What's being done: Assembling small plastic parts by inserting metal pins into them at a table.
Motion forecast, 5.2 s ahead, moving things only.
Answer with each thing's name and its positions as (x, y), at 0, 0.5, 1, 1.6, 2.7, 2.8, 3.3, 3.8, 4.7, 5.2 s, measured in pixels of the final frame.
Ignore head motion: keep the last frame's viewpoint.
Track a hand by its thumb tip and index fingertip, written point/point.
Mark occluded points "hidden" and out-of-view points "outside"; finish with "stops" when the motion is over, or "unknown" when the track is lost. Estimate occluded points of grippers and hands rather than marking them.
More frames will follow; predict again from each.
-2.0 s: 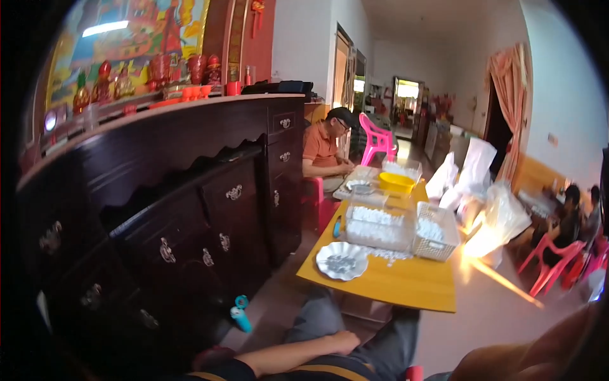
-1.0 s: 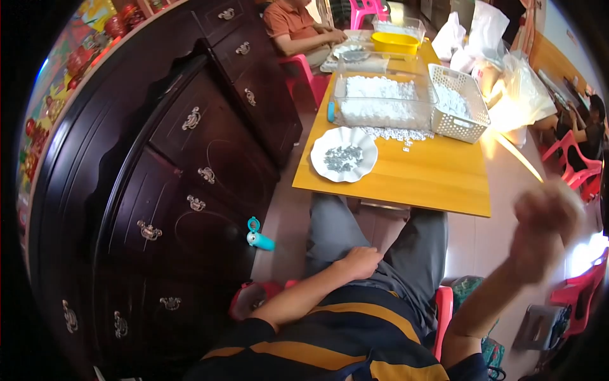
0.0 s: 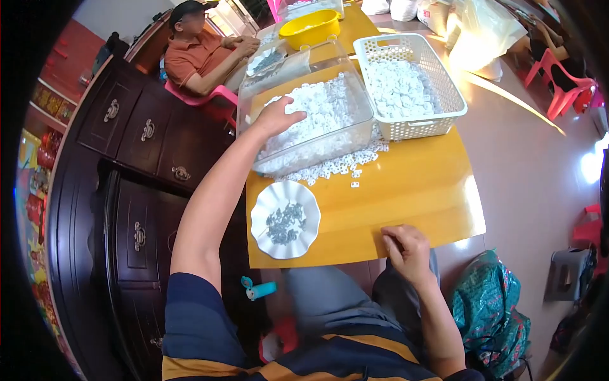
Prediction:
handful of white oval plastic parts: hidden hidden hidden (335, 84) (389, 210) (394, 209) (384, 211) (396, 208) (380, 214) (380, 214)
left hand: (305, 114)/(291, 98) (345, 115)/(331, 92) (327, 111)/(327, 98) (339, 86)/(335, 84) (394, 215)/(396, 202) (393, 215)/(395, 199) (362, 204)/(372, 192) (387, 208)/(391, 187) (301, 223)/(293, 207) (297, 216)/(295, 210)
right hand: (388, 238)/(388, 232) (388, 240)/(388, 234) (376, 237)/(377, 231) (396, 238)/(395, 231) (399, 223)/(404, 200) (400, 224)/(406, 200) (409, 223)/(413, 199) stops

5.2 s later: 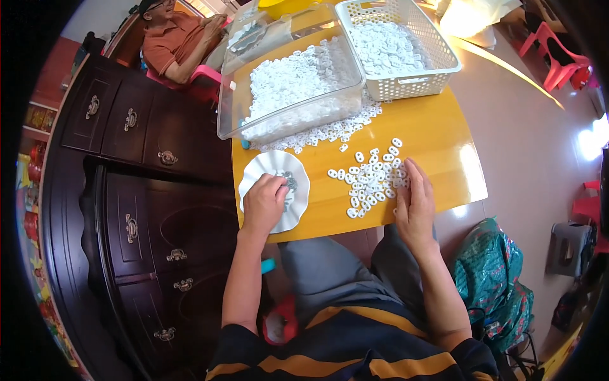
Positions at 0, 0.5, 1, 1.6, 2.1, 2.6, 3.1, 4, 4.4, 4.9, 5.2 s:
pinch of small metal pins: (285, 182) hidden hidden hidden hidden hidden hidden hidden (344, 247) stops
left hand: (286, 189)/(284, 183) (288, 190)/(286, 188) (282, 185)/(282, 184) (361, 154)/(361, 151) (354, 149)/(356, 145) (357, 229)/(362, 223) (345, 229)/(349, 220) (347, 248)/(350, 233) (340, 250)/(340, 230) (306, 230)/(303, 212) (297, 225)/(296, 214)
right hand: (405, 190)/(408, 161) (407, 192)/(410, 164) (405, 192)/(410, 166) (402, 191)/(406, 165) (402, 190)/(407, 163) (405, 189)/(411, 164) (380, 222)/(381, 215) (356, 243)/(352, 250) (349, 250)/(352, 249) (349, 251)/(351, 251) (351, 245)/(352, 251)

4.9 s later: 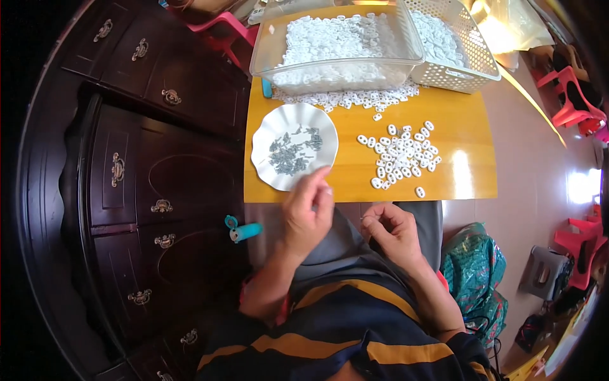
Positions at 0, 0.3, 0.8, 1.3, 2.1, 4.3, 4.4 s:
pinch of small metal pins: (360, 216) (360, 216) (359, 217) (358, 216) (360, 220) (382, 217) (382, 217)
small white plastic pin holder: hidden hidden hidden hidden (372, 216) (384, 219) (385, 219)
left hand: (325, 190)/(327, 170) (315, 183)/(317, 171) (358, 219)/(359, 214) (354, 217)/(355, 213) (358, 221)/(360, 218) (380, 215)/(379, 215) (380, 214)/(379, 215)
right hand: (364, 221)/(365, 221) (368, 214)/(366, 221) (370, 216)/(370, 219) (384, 197)/(384, 184) (376, 218)/(375, 213) (388, 218)/(394, 215) (389, 218)/(395, 215)

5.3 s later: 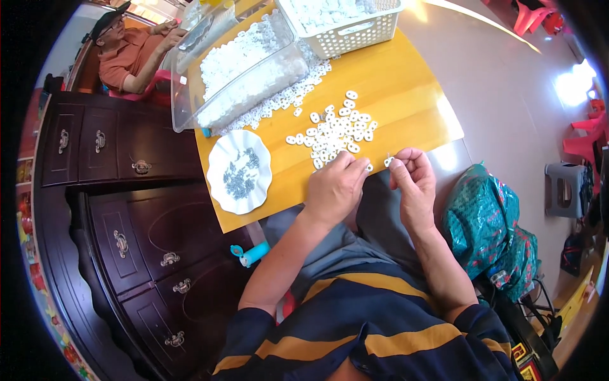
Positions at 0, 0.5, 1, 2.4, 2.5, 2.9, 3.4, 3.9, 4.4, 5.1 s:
small white plastic pin holder: (388, 162) (385, 167) (378, 166) (357, 190) (357, 190) (358, 191) (358, 190) (362, 185) (362, 183) (381, 167)
white oval two-hole plastic cover: (368, 168) (361, 179) (353, 173) (347, 182) (349, 182) (354, 186) (356, 188) (361, 184) (362, 183) (380, 167)
left hand: (367, 174)/(365, 162) (361, 179)/(355, 176) (357, 178)/(356, 166) (346, 191)/(350, 174) (347, 191)/(351, 174) (352, 192)/(357, 178) (356, 199)/(361, 180) (367, 192)/(363, 175) (367, 187)/(365, 173) (356, 181)/(354, 164)
right hand: (394, 160)/(398, 155) (389, 165)/(393, 161) (383, 164)/(387, 159) (361, 188)/(362, 179) (362, 188)/(363, 179) (362, 187)/(364, 179) (361, 187)/(357, 188) (373, 177)/(362, 181) (373, 176)/(363, 181) (388, 162)/(386, 168)

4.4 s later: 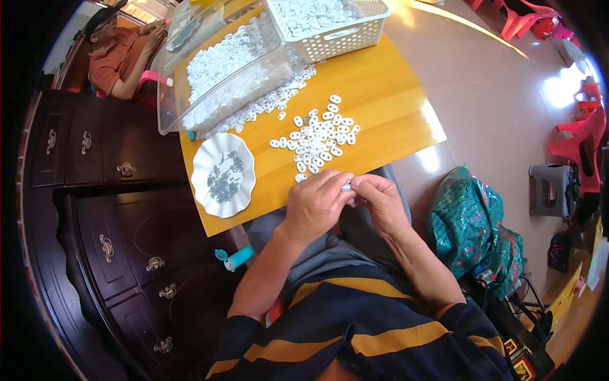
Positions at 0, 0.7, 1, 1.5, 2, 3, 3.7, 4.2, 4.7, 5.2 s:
small white plastic pin holder: (346, 187) (364, 171) (396, 140) (393, 138) stops
white oval two-hole plastic cover: (346, 187) (364, 171) (396, 140) (393, 138) stops
left hand: (352, 191)/(349, 176) (341, 185)/(339, 168) (307, 162)/(306, 151) (311, 125)/(310, 120) (305, 123)/(302, 123) (305, 120)/(301, 122) (331, 145)/(327, 146) (342, 165)/(340, 165) (342, 170)/(342, 167) (337, 172)/(335, 171)
right hand: (357, 179)/(347, 185) (372, 166)/(371, 172) (403, 134)/(409, 138) (353, 142)/(355, 131) (341, 146)/(345, 140) (349, 150)/(355, 148) (344, 155)/(337, 157) (348, 159)/(341, 169) (349, 160)/(344, 166) (343, 170)/(339, 172)

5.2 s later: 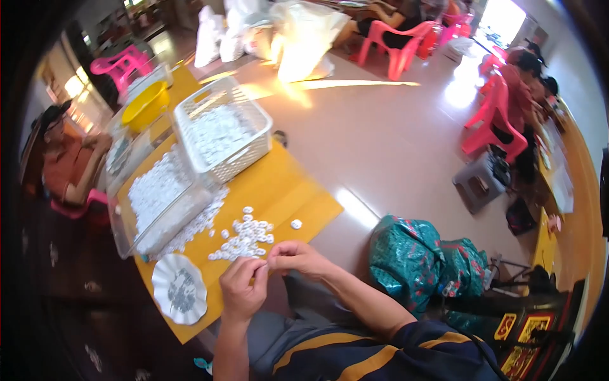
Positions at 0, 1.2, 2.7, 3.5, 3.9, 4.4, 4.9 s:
pinch of small metal pins: hidden (281, 271) (273, 267) (268, 267) (268, 269) (268, 275) (268, 278)
left hand: (265, 264)/(264, 264) (278, 271)/(276, 272) (270, 269)/(269, 270) (265, 268)/(264, 270) (266, 270)/(264, 272) (264, 274)/(263, 276) (264, 279)/(262, 278)
right hand: (271, 261)/(270, 264) (287, 245)/(291, 246) (280, 265)/(272, 262) (276, 262)/(266, 256) (276, 266)/(271, 255) (275, 273)/(274, 264) (274, 276)/(273, 267)

